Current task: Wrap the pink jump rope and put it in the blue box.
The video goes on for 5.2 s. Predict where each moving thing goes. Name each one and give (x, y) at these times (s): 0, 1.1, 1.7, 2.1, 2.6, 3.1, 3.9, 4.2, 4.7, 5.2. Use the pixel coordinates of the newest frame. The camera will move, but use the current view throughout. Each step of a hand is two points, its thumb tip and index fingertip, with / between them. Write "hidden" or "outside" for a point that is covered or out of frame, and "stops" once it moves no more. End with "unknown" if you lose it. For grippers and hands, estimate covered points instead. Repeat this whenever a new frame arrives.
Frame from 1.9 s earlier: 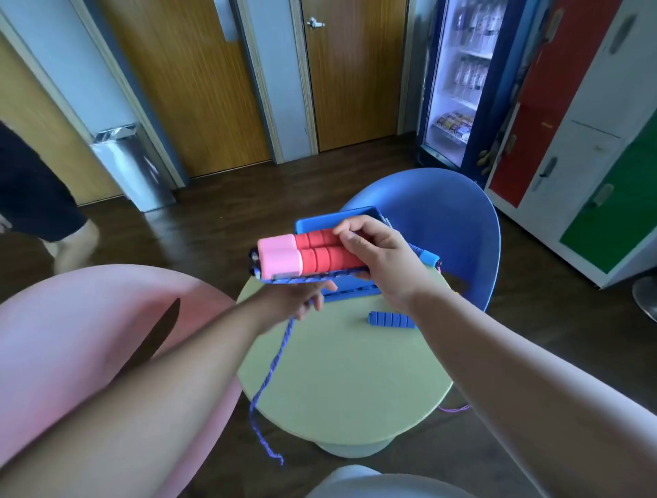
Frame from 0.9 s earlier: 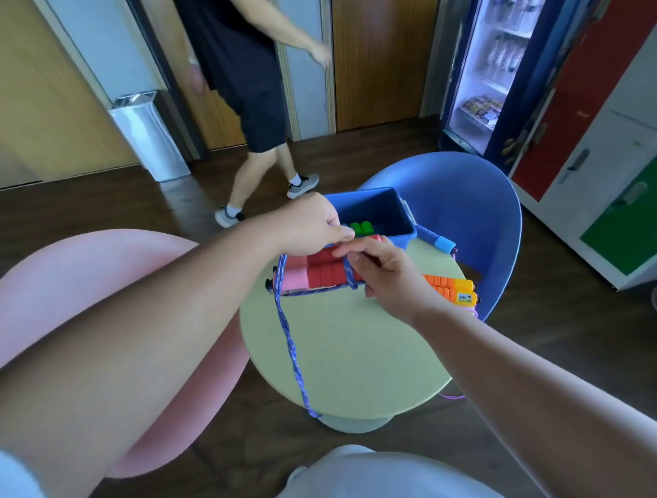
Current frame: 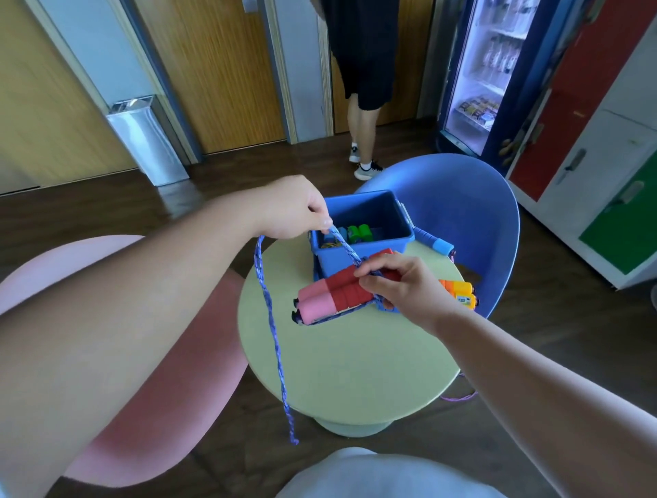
pink and red handled jump rope: (344, 289) (341, 255) (342, 264) (357, 281) (351, 272) (340, 235) (331, 274) (341, 265) (353, 268) (362, 236)
left hand: (330, 222)/(325, 234) (349, 222)/(345, 238) (354, 224)/(340, 243) (344, 232)/(328, 249) (335, 246)/(333, 260) (358, 278)/(362, 296) (353, 227)/(326, 251) (346, 233)/(337, 255) (338, 233)/(334, 237) (365, 275)/(375, 286)
right hand: (361, 280)/(356, 276) (360, 245)/(357, 242) (344, 267)/(346, 252) (361, 286)/(356, 271) (367, 265)/(369, 257) (355, 226)/(351, 219) (340, 268)/(330, 262) (344, 269)/(345, 258) (358, 276)/(358, 270) (371, 235)/(373, 234)

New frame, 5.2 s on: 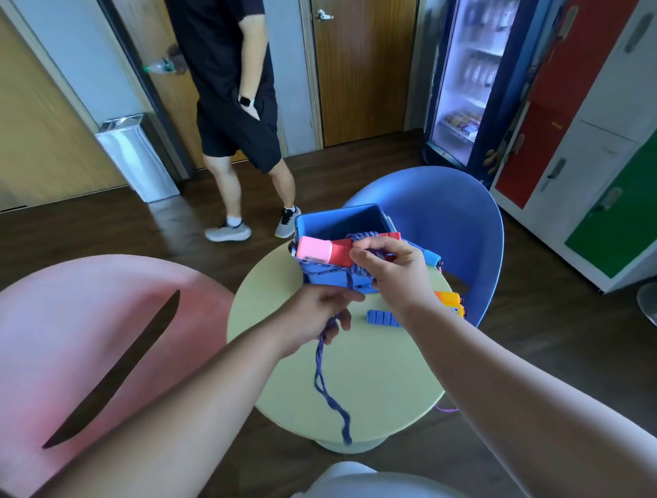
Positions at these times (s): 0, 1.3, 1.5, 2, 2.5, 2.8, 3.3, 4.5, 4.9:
pink and red handled jump rope: (345, 253) (319, 299) (325, 295) (339, 270) (345, 279) (337, 286) (365, 289) (381, 252) (346, 237)
left hand: (349, 291)/(360, 302) (318, 265)/(306, 260) (308, 268)/(300, 269) (331, 293)/(339, 298) (276, 321)/(292, 299) (294, 257)/(305, 278) (321, 263)/(323, 287) (319, 272)/(322, 267) (343, 275)/(345, 273)
right hand: (354, 252)/(355, 251) (333, 302)/(320, 297) (342, 295)/(333, 290) (354, 267)/(347, 253) (358, 279)/(358, 251) (350, 289)/(358, 259) (376, 277)/(388, 268) (403, 244)/(412, 239) (363, 224)/(373, 223)

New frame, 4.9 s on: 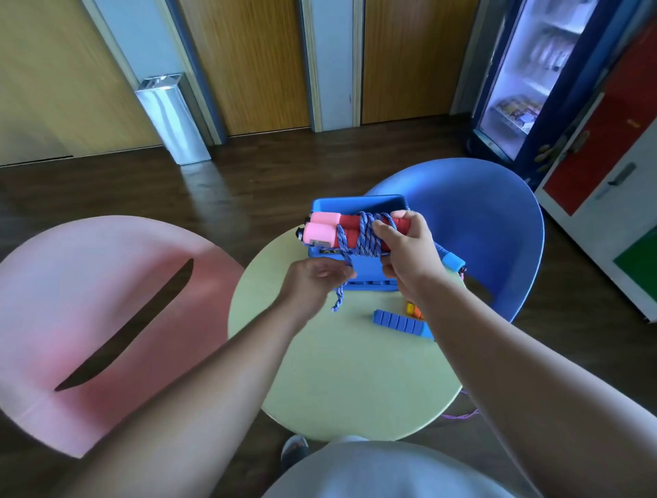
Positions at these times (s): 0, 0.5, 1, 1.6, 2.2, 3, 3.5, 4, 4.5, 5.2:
pink and red handled jump rope: (356, 234) (338, 212) (331, 205) (322, 184) (312, 203) (326, 223) (340, 233) (350, 223) (354, 220) (342, 235)
left hand: (349, 274)/(350, 273) (312, 187)/(316, 198) (304, 189)/(306, 188) (292, 177)/(292, 172) (285, 189)/(281, 189) (297, 205)/(293, 205) (322, 216)/(318, 216) (325, 213)/(324, 213) (330, 213)/(324, 212) (317, 225)/(314, 225)
right hand: (377, 222)/(389, 222) (356, 198)/(368, 195) (346, 188)/(355, 191) (298, 244)/(302, 227) (342, 233)/(338, 232) (371, 228)/(365, 220) (377, 243)/(365, 234) (389, 230)/(381, 225) (380, 210)/(388, 226) (374, 240)/(370, 248)

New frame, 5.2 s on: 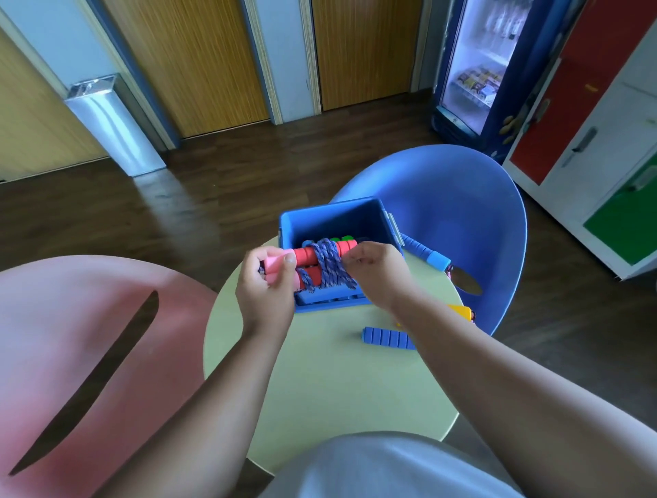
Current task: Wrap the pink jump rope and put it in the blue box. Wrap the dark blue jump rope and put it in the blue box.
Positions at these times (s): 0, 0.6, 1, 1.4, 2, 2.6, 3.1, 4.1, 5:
pink and red handled jump rope: (318, 264) (334, 285) (332, 290) (333, 292) (357, 243) (347, 233) (353, 233) (367, 246) (367, 246)
dark blue handled jump rope: (389, 338) (389, 338) (389, 338) (389, 338) (389, 338) (389, 338) (389, 338) (389, 338) (406, 343)
left hand: (288, 256)/(283, 258) (307, 265)/(297, 270) (306, 275)/(299, 278) (315, 269)/(307, 266) (287, 258)/(284, 245) (294, 271)/(287, 246) (286, 266)/(280, 243) (310, 291)/(307, 277) (390, 329)/(381, 322)
right hand: (354, 264)/(352, 274) (346, 270)/(350, 255) (351, 282)/(347, 266) (328, 330)/(326, 290) (359, 262)/(362, 239) (360, 250)/(359, 229) (370, 250)/(355, 227) (413, 257)/(406, 252) (437, 260)/(426, 254)

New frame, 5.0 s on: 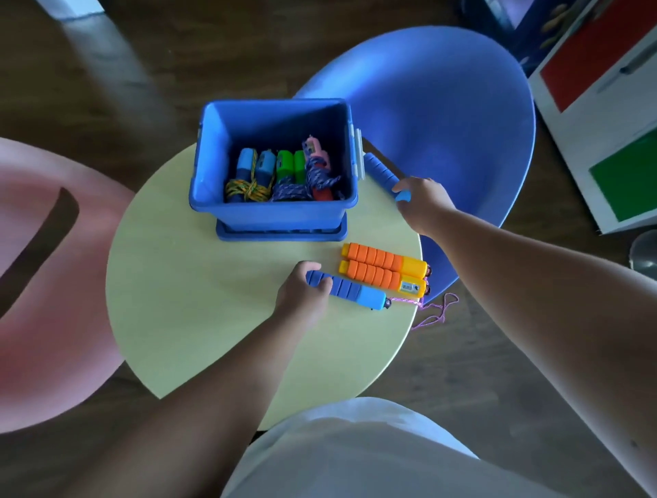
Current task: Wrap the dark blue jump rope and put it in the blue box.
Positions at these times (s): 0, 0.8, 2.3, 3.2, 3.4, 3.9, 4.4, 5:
dark blue handled jump rope: (347, 290) (422, 289) (466, 277) (483, 310) (519, 309) (506, 315) (498, 306) (478, 277)
orange and yellow handled jump rope: (384, 270) (384, 270) (384, 270) (384, 270) (384, 270) (378, 271) (382, 272) (365, 261)
left hand: (328, 276)/(321, 265) (424, 281)/(452, 254) (467, 318)/(495, 235) (450, 289)/(480, 275) (380, 279)/(395, 275) (348, 292)/(379, 273) (351, 297)/(374, 281) (343, 290)/(350, 271)
right hand: (406, 198)/(395, 187) (526, 286)/(533, 268) (443, 333)/(477, 327) (541, 318)/(546, 303) (574, 323)/(584, 312) (552, 335)/(565, 325) (543, 322)/(559, 309) (528, 287)/(544, 271)

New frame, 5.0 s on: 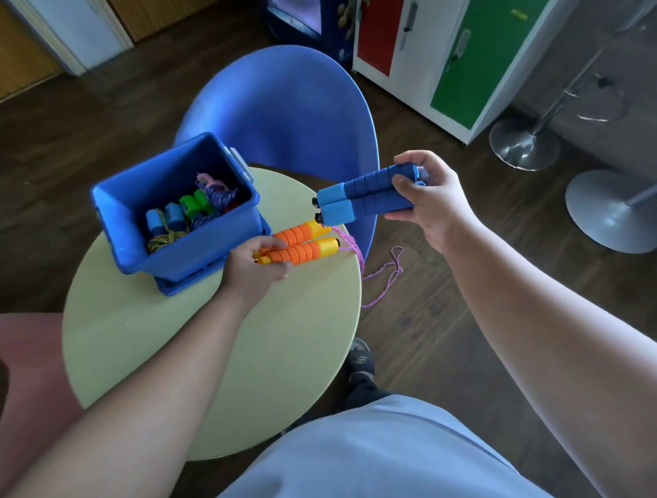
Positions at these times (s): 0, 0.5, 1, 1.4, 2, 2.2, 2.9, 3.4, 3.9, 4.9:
dark blue handled jump rope: (366, 195) (238, 224) (217, 282) (232, 296) (224, 281) (207, 281) (207, 280) (188, 298) (168, 340) (137, 335)
orange and yellow handled jump rope: (299, 243) (187, 298) (184, 319) (202, 306) (225, 311) (236, 312) (236, 312) (236, 312) (227, 306) (266, 257)
left hand: (287, 265)/(284, 248) (181, 333)/(168, 308) (170, 343)/(184, 318) (192, 329)/(190, 292) (207, 316)/(189, 293) (233, 292)/(201, 254) (231, 289)/(193, 253) (200, 296)/(160, 263) (178, 339)/(134, 309) (141, 332)/(91, 309)
right hand: (394, 180)/(394, 163) (261, 191)/(244, 175) (222, 250)/(204, 245) (235, 267)/(217, 264) (229, 268)/(215, 256) (193, 275)/(181, 256) (216, 263)/(192, 251) (239, 263)/(226, 265) (242, 314)/(235, 304) (284, 248)/(276, 234)

